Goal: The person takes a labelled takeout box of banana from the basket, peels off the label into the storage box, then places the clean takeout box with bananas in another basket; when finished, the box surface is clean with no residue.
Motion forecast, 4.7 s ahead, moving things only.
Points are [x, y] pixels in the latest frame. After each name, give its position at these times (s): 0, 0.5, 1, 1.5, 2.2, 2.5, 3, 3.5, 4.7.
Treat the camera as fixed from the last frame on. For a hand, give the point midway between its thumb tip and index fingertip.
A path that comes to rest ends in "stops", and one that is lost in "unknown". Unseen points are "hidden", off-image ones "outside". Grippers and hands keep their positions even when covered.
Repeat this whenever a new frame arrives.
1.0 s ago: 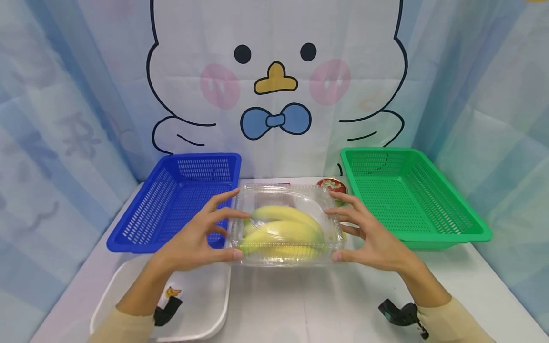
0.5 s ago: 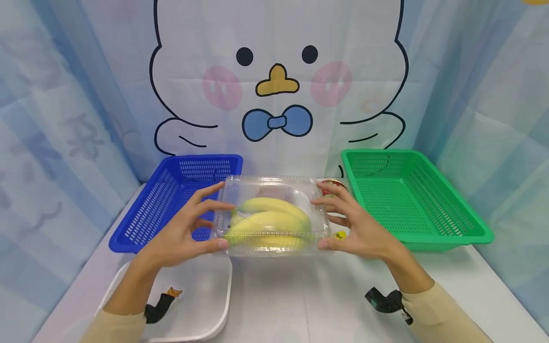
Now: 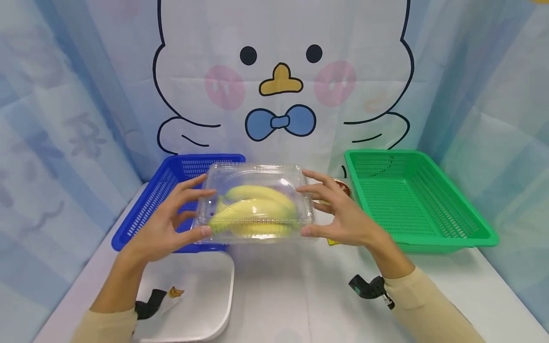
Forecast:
clear plastic takeout box of bananas: [255, 204] [235, 192] [210, 184] [196, 182] [185, 186] [183, 187] [181, 189] [181, 196] [186, 199]
left hand: [215, 211] [193, 198] [168, 189] [153, 185] [149, 186] [146, 187] [147, 190] [151, 198] [157, 201]
right hand: [300, 211] [279, 198] [254, 189] [237, 184] [224, 187] [219, 188] [213, 188] [212, 195] [217, 201]

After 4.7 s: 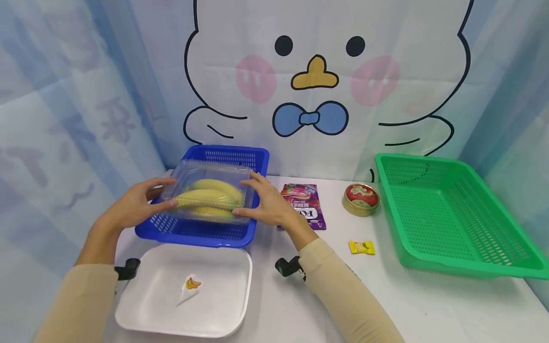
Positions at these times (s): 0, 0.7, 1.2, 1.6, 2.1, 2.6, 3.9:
left hand: [182, 192] [182, 189] [185, 190] [188, 197] [188, 199] [189, 200] [192, 190]
right hand: [239, 196] [243, 195] [242, 195] [243, 198] [243, 200] [242, 202] [262, 204]

